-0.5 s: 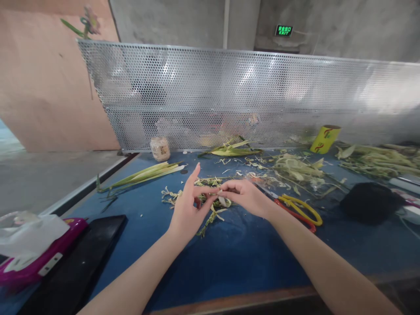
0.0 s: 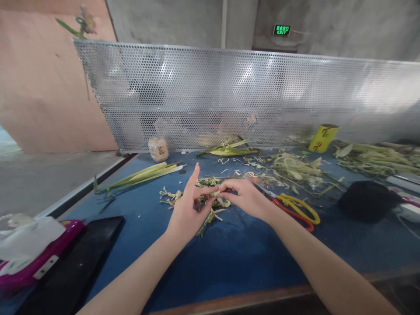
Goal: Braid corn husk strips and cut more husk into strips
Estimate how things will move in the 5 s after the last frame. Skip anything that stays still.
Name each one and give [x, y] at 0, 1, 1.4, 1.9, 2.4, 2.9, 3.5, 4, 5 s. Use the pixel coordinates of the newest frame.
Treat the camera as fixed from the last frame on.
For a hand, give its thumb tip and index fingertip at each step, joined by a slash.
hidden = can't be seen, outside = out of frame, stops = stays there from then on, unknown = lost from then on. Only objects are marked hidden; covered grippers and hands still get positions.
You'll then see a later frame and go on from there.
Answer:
left hand: [213, 199]/[198, 166] [213, 196]/[196, 166] [212, 196]/[199, 168] [214, 200]/[210, 174] [212, 197]/[209, 176] [212, 197]/[201, 167] [212, 197]/[197, 167] [213, 200]/[205, 169] [210, 197]/[207, 174]

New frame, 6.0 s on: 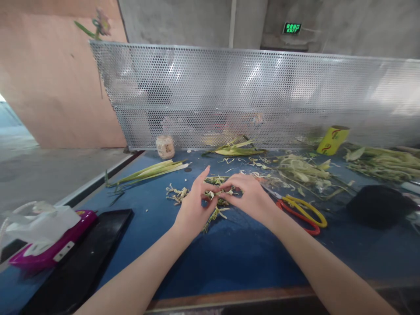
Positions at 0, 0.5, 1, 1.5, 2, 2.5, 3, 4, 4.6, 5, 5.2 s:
braided corn husk strip: [215, 210] [217, 208] [217, 199] [220, 193] [216, 192] [215, 196] [216, 195] [216, 196] [225, 199] [229, 200] [228, 202]
thin pale husk strip: hidden hidden hidden [229, 184] [242, 218] [224, 202] [215, 201] [220, 191] [264, 163] hidden hidden
left hand: [215, 197]/[210, 169] [216, 196]/[215, 185] [227, 213]/[208, 177] [219, 201]/[204, 171] [211, 193]/[204, 165] [218, 198]/[210, 167] [219, 198]/[205, 165] [224, 198]/[200, 165] [222, 213]/[223, 185] [220, 218]/[229, 195] [216, 218]/[228, 196]
right hand: [220, 194]/[220, 192] [221, 195]/[221, 195] [228, 187]/[227, 190] [227, 185]/[227, 187] [227, 189]/[231, 198] [223, 192]/[222, 194] [221, 193]/[223, 197] [224, 187]/[228, 191] [270, 158]/[272, 161] [262, 168]/[263, 167] [252, 172]/[253, 177]

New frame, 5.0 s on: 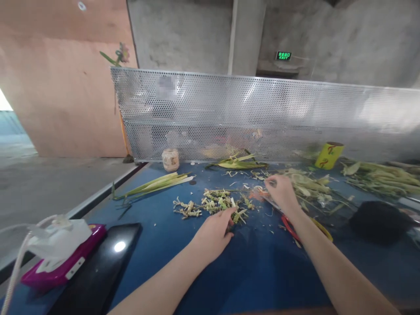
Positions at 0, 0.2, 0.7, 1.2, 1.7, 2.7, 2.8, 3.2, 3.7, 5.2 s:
wide corn husk leaf: [156, 184] [156, 184] [156, 184] [156, 184] [156, 184] [158, 186] [159, 186] [161, 186] [161, 185] [163, 204]
left hand: [229, 233]/[237, 209] [225, 233]/[236, 210] [230, 230]/[231, 222] [228, 236]/[229, 229] [234, 244]/[234, 231] [231, 223]/[243, 210] [231, 224]/[243, 211] [233, 227]/[244, 213] [231, 230]/[243, 217] [238, 233]/[249, 226]
right hand: [267, 182]/[267, 181] [256, 186]/[258, 191] [233, 190]/[236, 196] [213, 188]/[213, 192] [191, 185]/[187, 180] [176, 187]/[173, 183] [177, 187]/[174, 183] [183, 186]/[180, 181] [185, 185]/[182, 182] [177, 192]/[181, 189]

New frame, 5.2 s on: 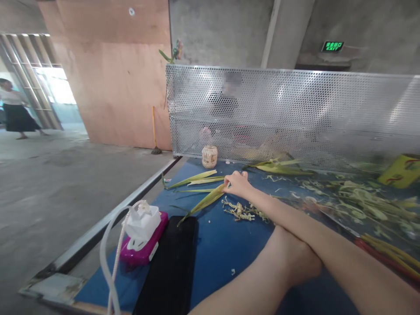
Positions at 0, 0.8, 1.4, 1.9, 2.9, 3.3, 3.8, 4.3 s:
wide corn husk leaf: [209, 199] [207, 193] [208, 191] [208, 190] [263, 199] [272, 205] [276, 208] [277, 210]
left hand: [323, 250]/[331, 244] [326, 252]/[329, 244] [311, 248]/[313, 247] [311, 254]/[306, 254] [266, 202]/[261, 191] [273, 209]/[269, 197] [277, 205]/[273, 195] [274, 204]/[280, 194]
right hand: [223, 189]/[226, 186] [223, 187]/[229, 185] [229, 184]/[229, 183] [225, 180]/[224, 184] [282, 188]/[277, 191] [290, 200]/[287, 203] [297, 199]/[293, 203] [292, 208]/[289, 208]

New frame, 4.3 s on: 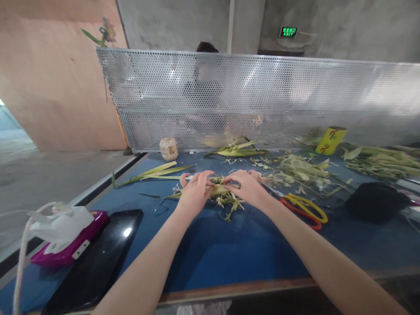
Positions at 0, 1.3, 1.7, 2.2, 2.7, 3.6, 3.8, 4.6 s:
wide corn husk leaf: [215, 190] [213, 180] [217, 183] [216, 186] [218, 189] [208, 174] [203, 169] [206, 166]
left hand: [210, 186]/[213, 175] [203, 176]/[205, 179] [206, 180]/[210, 181] [209, 181]/[211, 180] [212, 187]/[217, 181] [220, 191]/[223, 187] [216, 185]/[221, 183] [214, 185]/[216, 185]
right hand: [225, 186]/[223, 186] [263, 162]/[262, 172] [235, 176]/[233, 184] [230, 192]/[228, 191] [227, 194]/[228, 194] [235, 176]/[232, 183] [233, 177]/[229, 183] [237, 174]/[236, 183]

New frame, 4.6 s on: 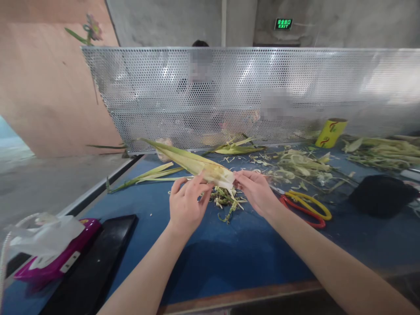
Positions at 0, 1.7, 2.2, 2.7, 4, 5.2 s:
wide corn husk leaf: [200, 166] hidden [198, 175] [206, 168] [211, 167] [216, 166]

